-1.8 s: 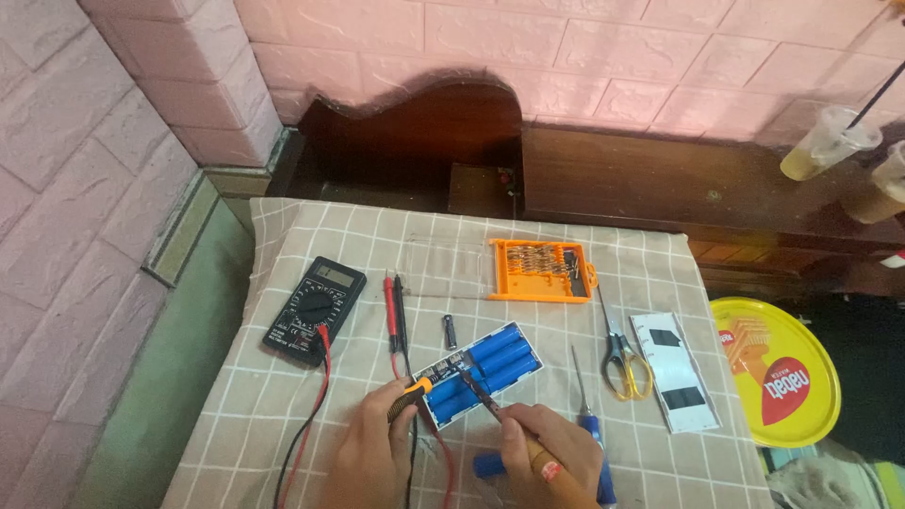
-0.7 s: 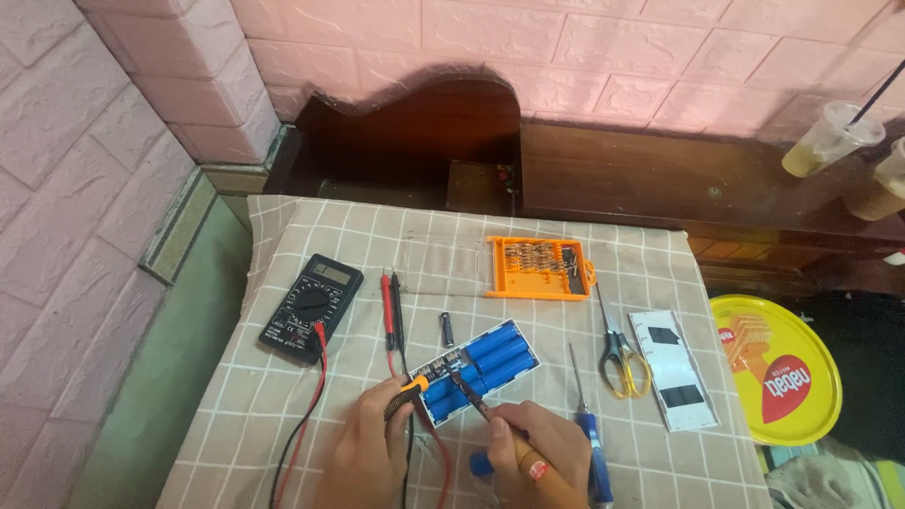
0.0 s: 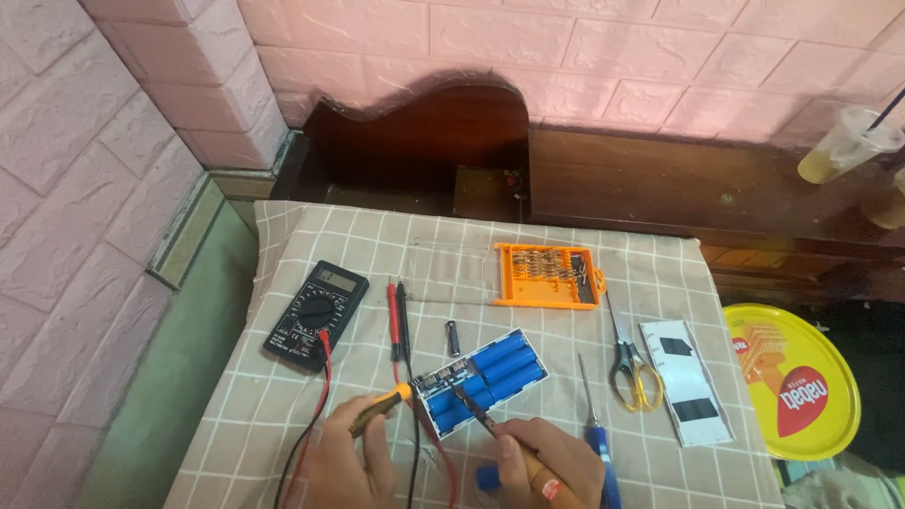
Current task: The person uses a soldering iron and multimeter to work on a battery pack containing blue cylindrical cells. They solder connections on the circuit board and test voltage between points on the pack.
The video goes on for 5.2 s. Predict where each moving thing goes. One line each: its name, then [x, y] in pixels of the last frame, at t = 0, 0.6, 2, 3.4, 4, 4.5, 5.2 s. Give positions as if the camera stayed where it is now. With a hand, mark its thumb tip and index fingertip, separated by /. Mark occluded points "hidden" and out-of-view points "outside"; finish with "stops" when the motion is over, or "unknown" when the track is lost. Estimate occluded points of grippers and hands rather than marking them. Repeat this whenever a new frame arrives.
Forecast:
wooden-handled soldering iron: [529, 464] [508, 470] [536, 469] [518, 476] [563, 489] [516, 492] [514, 501]
orange and black screwdriver: [379, 407] [385, 400] [389, 408] [397, 391] [426, 419] [410, 406] [429, 443]
left hand: [379, 419]/[366, 400] [389, 410]/[370, 393] [393, 417]/[379, 400] [386, 393]/[381, 382] [410, 419]/[407, 404] [413, 414]/[402, 396] [442, 455]/[430, 433]
right hand: [507, 437]/[507, 435] [484, 444]/[483, 440] [516, 439]/[511, 437] [492, 449]/[490, 447] [537, 457]/[530, 463] [503, 462]/[507, 450] [496, 493]/[500, 469]

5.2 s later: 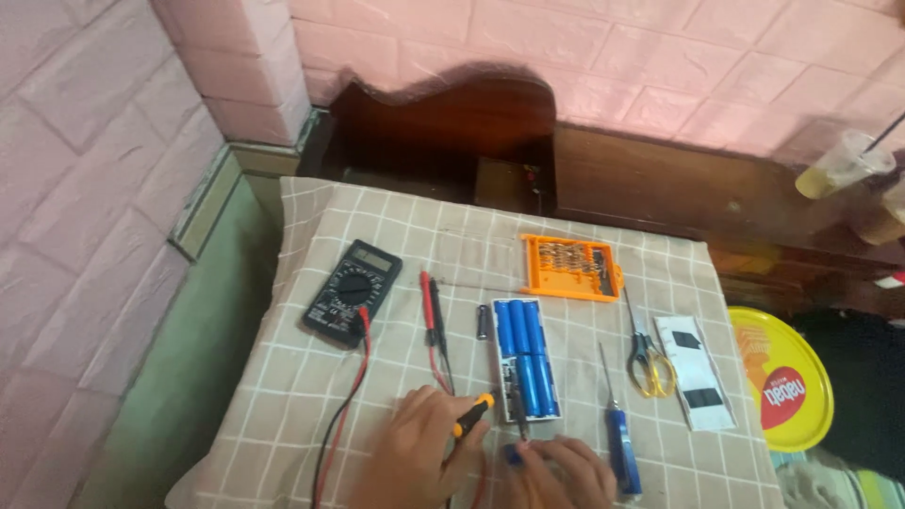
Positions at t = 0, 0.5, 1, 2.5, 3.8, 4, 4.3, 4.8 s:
wooden-handled soldering iron: [537, 478] [585, 465] [577, 474] outside outside outside outside [642, 462]
orange and black screwdriver: [470, 417] [448, 394] [454, 392] [483, 351] [541, 346] [506, 368] [464, 369] [456, 363]
open battery pack with blue cells: [525, 361] [525, 361] [525, 361] [509, 367] [517, 377] [512, 370] stops
left hand: [482, 429]/[472, 407] [462, 403]/[449, 392] [463, 402]/[452, 383] [542, 423]/[502, 345] [533, 421]/[560, 355] [506, 390]/[509, 363] [470, 382]/[468, 352] [463, 374]/[460, 350]
right hand: [517, 471]/[525, 447] [582, 455]/[572, 434] [561, 466]/[566, 445] [685, 495]/[691, 475] [711, 495]/[701, 473] [714, 497]/[705, 472] [692, 498]/[686, 474] [609, 429]/[603, 417]

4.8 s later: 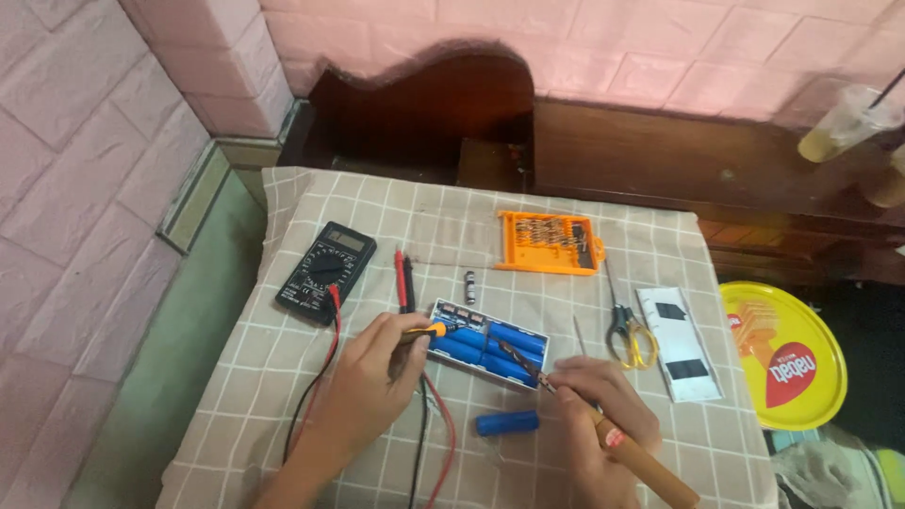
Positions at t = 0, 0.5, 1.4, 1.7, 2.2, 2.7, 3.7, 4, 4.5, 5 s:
wooden-handled soldering iron: [595, 421] [589, 375] [554, 379] [554, 376] [554, 376] [581, 426] [573, 387] stops
orange and black screwdriver: [419, 334] [414, 327] [418, 330] [418, 327] [418, 330] [419, 329] [436, 413] [573, 507] [644, 425] [625, 417]
left hand: [425, 344]/[423, 322] [423, 340]/[421, 320] [426, 349]/[420, 327] [427, 345]/[423, 322] [426, 352]/[424, 326] [429, 344]/[421, 324] [460, 404]/[447, 384] outside/[576, 484] [421, 318]/[412, 307] [408, 287]/[391, 282]
right hand: [565, 392]/[559, 380] [543, 345]/[531, 345] [515, 344]/[513, 345] [514, 343]/[517, 346] [515, 342]/[515, 348] [561, 417]/[566, 403] [608, 474]/[607, 450] [590, 432]/[571, 419] [618, 402]/[639, 383] [641, 395]/[643, 386]

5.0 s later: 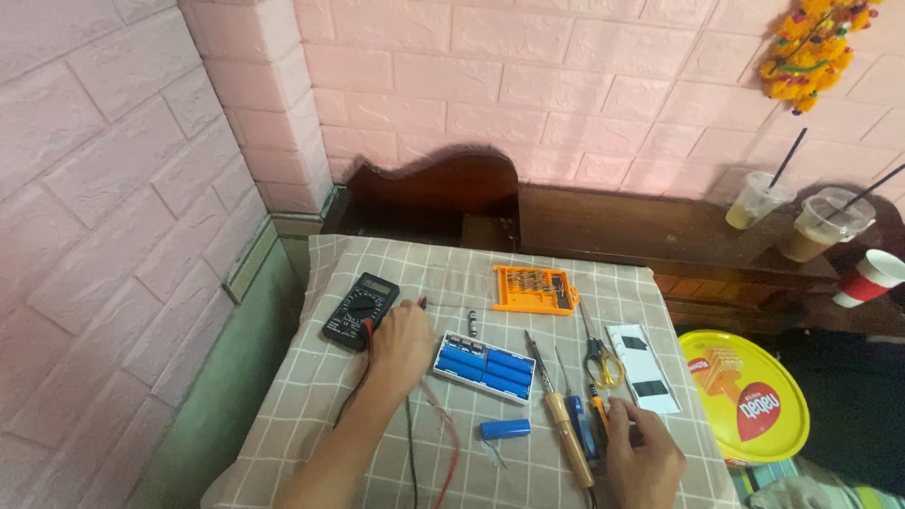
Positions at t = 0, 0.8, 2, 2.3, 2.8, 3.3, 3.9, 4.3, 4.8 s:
red multimeter probe: [414, 314] [500, 417] [516, 375] [515, 375] [507, 374] [513, 384] [534, 387] [525, 391] [510, 368]
black multimeter probe: [423, 314] [488, 414] [419, 349] [420, 352] [437, 367] [450, 368] [466, 365] [492, 380] [490, 374]
left hand: [424, 320]/[411, 317] [481, 419]/[469, 408] [423, 329]/[423, 322] [429, 333]/[428, 325] [445, 347]/[443, 333] [445, 351]/[443, 337] [455, 362]/[456, 340] [469, 384]/[476, 349] [379, 293]/[356, 309]
right hand: [616, 405]/[619, 400] [482, 461]/[480, 424] [518, 364]/[522, 358] [518, 364]/[522, 359] [502, 367]/[507, 358] [511, 379]/[516, 372] [525, 390]/[528, 384] [500, 415]/[500, 416] [491, 390]/[492, 376]

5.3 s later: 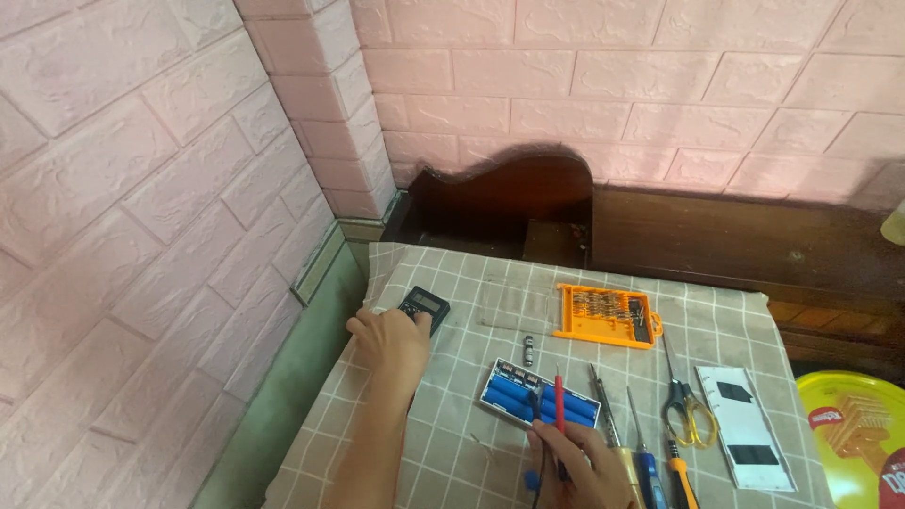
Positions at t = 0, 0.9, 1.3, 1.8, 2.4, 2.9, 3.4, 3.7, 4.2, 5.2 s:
red multimeter probe: [560, 406] [568, 403] [571, 402] [572, 402] [567, 409] [607, 418] [559, 409] [569, 409] [578, 411] [565, 406]
black multimeter probe: [537, 411] [539, 411] [540, 409] [539, 408] [535, 410] [468, 392] stops
left hand: [423, 314]/[396, 335] [419, 331]/[399, 329] [416, 330]/[401, 329] [414, 328]/[401, 327] [432, 355]/[434, 338] [494, 388]/[490, 377] [483, 385]/[479, 379] stops
right hand: [533, 437]/[539, 422] [540, 433]/[548, 417] [543, 434]/[553, 419] [547, 432]/[558, 418] [542, 440]/[550, 428] [616, 454]/[628, 415] [572, 416]/[568, 411] [579, 416]/[576, 412] [584, 417]/[590, 414] [569, 416]/[572, 410]

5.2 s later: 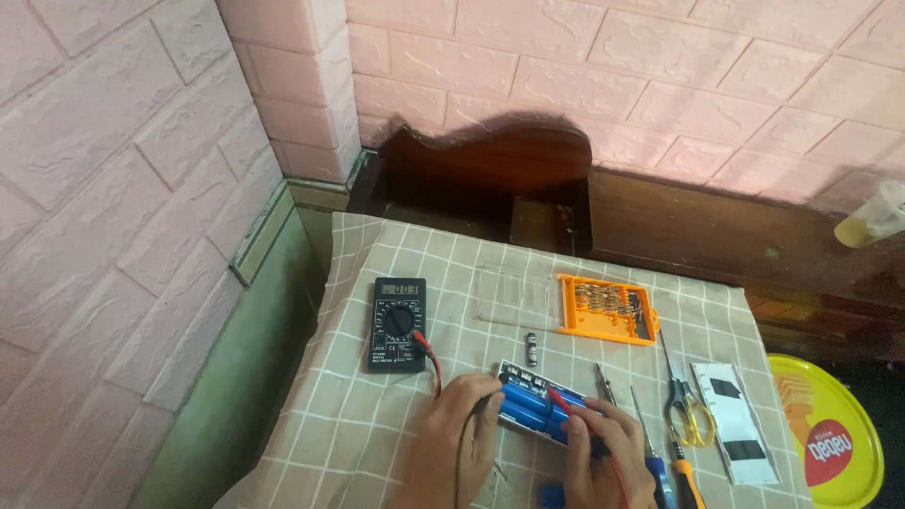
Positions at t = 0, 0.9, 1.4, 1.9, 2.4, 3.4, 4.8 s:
red multimeter probe: [570, 411] [566, 417] [568, 416] [569, 418] [565, 416] [578, 438] [575, 440]
right hand: [576, 422]/[576, 415] [581, 424]/[579, 419] [581, 422]/[575, 421] [582, 422]/[578, 423] [576, 421]/[573, 423] [586, 434]/[585, 438] [578, 435]/[581, 440]

